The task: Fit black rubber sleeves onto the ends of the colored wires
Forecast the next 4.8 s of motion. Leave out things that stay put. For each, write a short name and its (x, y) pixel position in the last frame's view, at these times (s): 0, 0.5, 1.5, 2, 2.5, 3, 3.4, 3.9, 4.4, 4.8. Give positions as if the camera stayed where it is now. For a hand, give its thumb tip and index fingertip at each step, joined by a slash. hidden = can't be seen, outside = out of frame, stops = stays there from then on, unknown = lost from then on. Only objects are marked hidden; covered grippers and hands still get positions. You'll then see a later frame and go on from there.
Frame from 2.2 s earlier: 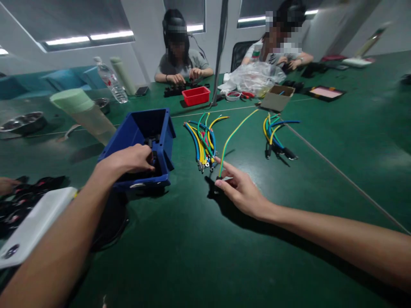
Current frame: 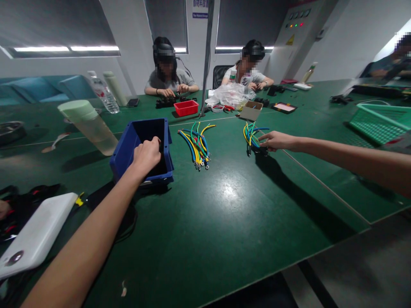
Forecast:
green-yellow wire with ring terminal: hidden hidden (199, 138) (204, 131) (213, 121) (215, 124) (228, 120) (250, 133) (261, 132) (263, 133)
black rubber sleeve: hidden hidden hidden (152, 139) (160, 130) (201, 165) (201, 166) (202, 168) (208, 173) (209, 173)
left hand: (161, 150)/(158, 144) (159, 149)/(159, 144) (161, 150)/(160, 146) (161, 144)/(158, 135) (165, 122)/(161, 120) (206, 168)/(200, 166) (205, 167)/(200, 167) (206, 170)/(203, 169) (211, 174)/(210, 174) (211, 175)/(212, 174)
right hand: (258, 147)/(255, 145) (256, 141)/(258, 141) (204, 150)/(206, 154) (208, 139)/(208, 146) (206, 140)/(210, 144) (209, 140)/(211, 144) (212, 144)/(215, 147) (223, 159)/(229, 158) (224, 161)/(230, 160) (225, 162)/(231, 161)

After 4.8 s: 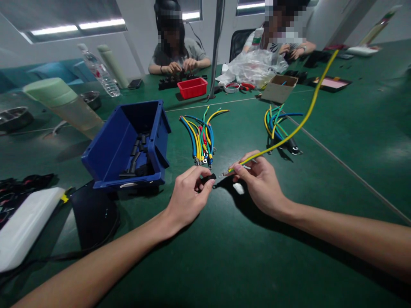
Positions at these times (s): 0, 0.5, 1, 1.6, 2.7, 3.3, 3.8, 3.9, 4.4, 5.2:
green-yellow wire with ring terminal: (303, 122) (316, 121) (325, 123) (326, 130) (324, 132) (319, 136) (319, 140) (319, 141) (318, 142) (315, 140)
black rubber sleeve: (209, 177) (211, 179) (212, 178) (213, 181) (212, 182) (213, 183) stops
left hand: (212, 181)/(213, 180) (214, 181)/(215, 181) (218, 180)/(214, 177) (222, 187)/(216, 181) (220, 186)/(216, 183) (220, 186)/(216, 182) (221, 187)/(216, 183) stops
right hand: (232, 164)/(242, 163) (233, 165)/(243, 164) (232, 168)/(241, 166) (231, 170)/(241, 169) (230, 174)/(238, 172) (229, 177)/(237, 173) (228, 177)/(236, 175) stops

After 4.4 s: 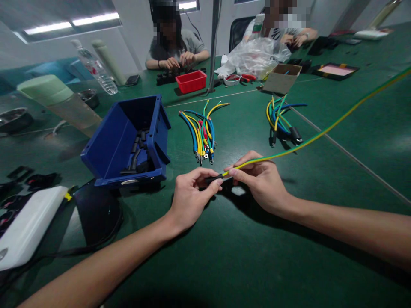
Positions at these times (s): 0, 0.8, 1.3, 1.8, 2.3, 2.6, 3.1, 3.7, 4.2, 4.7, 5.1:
green-yellow wire with ring terminal: (326, 131) (322, 129) (321, 132) (323, 133) (323, 134) (319, 135) (320, 138) (323, 133) (301, 127) (288, 128) (266, 124)
left hand: (224, 182)/(219, 178) (223, 185)/(223, 177) (224, 184)/(226, 174) (224, 184)/(226, 174) (225, 185)/(228, 174) (225, 185)/(229, 174) (224, 185)/(229, 172) (224, 186)/(227, 175) (219, 184)/(223, 180) (218, 181)/(221, 182) (222, 182)/(223, 185)
right hand: (228, 172)/(238, 170) (228, 172)/(237, 170) (229, 172)/(238, 169) (228, 173)/(237, 169) (229, 172)/(237, 170) (228, 173)/(236, 170) (228, 173)/(235, 170) (226, 173)/(235, 171) (226, 173)/(233, 172) (223, 175)/(228, 175) (225, 174)/(224, 166)

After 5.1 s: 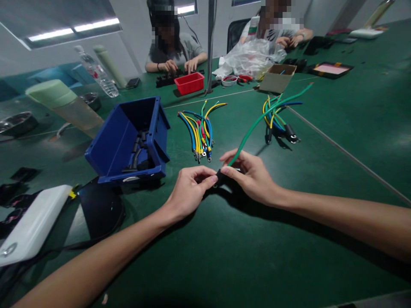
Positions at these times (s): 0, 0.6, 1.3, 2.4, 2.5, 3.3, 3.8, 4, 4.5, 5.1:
green-yellow wire with ring terminal: (259, 121) (245, 123) (249, 129) (231, 125) (231, 124) (222, 122) (234, 120) (257, 113) (317, 109) (285, 111)
black rubber sleeve: (220, 175) (219, 175) (217, 176) (214, 177) (215, 177) (214, 174) (223, 171) (250, 158) (310, 144) (296, 132)
left hand: (219, 178)/(220, 180) (218, 177)/(216, 177) (213, 175)/(214, 177) (216, 176)/(209, 179) (217, 178)/(210, 181) (126, 119)/(127, 110) (150, 144)/(149, 143) (149, 143)/(147, 139) (149, 139)/(147, 135) (147, 138)/(151, 134)
right hand: (221, 169)/(220, 162) (219, 177)/(216, 166) (217, 177)/(217, 171) (213, 180)/(211, 162) (214, 181)/(211, 162) (213, 175)/(209, 158) (224, 170)/(217, 149) (249, 159)/(243, 136) (309, 142)/(303, 122) (300, 129)/(290, 123)

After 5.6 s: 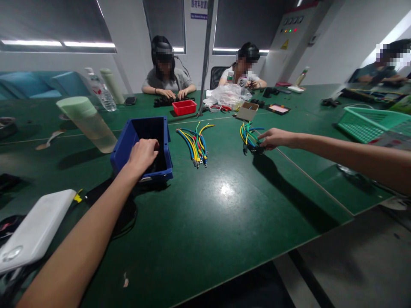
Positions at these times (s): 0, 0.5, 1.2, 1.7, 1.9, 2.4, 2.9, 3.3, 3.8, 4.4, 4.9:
blue wire with ring terminal: hidden hidden (200, 139) (204, 136) (207, 127) (216, 124) (217, 130) (228, 131) (238, 141) (241, 138) (250, 138)
black rubber sleeve: hidden hidden hidden hidden (155, 143) (167, 127) (200, 165) (201, 166) (206, 168) (207, 168) (209, 168)
left hand: (157, 151)/(158, 148) (156, 152)/(158, 149) (160, 151)/(158, 150) (159, 149)/(157, 147) (157, 144)/(153, 142) (179, 124)/(165, 127) (206, 165)/(198, 164) (207, 167)/(202, 166) (211, 170)/(207, 168) stops
right hand: (261, 145)/(256, 142) (254, 123)/(256, 121) (201, 148)/(209, 155) (208, 141)/(209, 146) (211, 136)/(212, 145) (216, 131)/(215, 139) (207, 140)/(210, 137) (215, 149)/(219, 148) (227, 161)/(229, 161) stops

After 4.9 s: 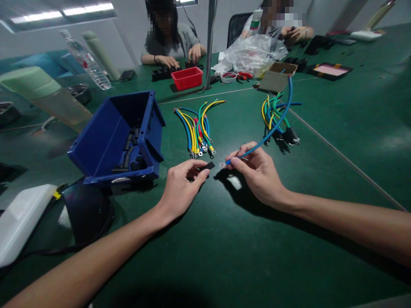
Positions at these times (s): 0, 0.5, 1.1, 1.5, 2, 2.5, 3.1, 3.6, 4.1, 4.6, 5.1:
blue wire with ring terminal: (280, 122) (275, 125) (280, 122) (280, 123) (278, 124) (278, 126) (289, 140) (290, 139) (291, 139) stops
right hand: (231, 160)/(241, 156) (231, 160)/(240, 157) (230, 160)/(238, 157) (230, 162)/(238, 158) (230, 162)/(237, 157) (230, 161)/(238, 157) (229, 165)/(239, 162) (227, 167)/(237, 165) stops

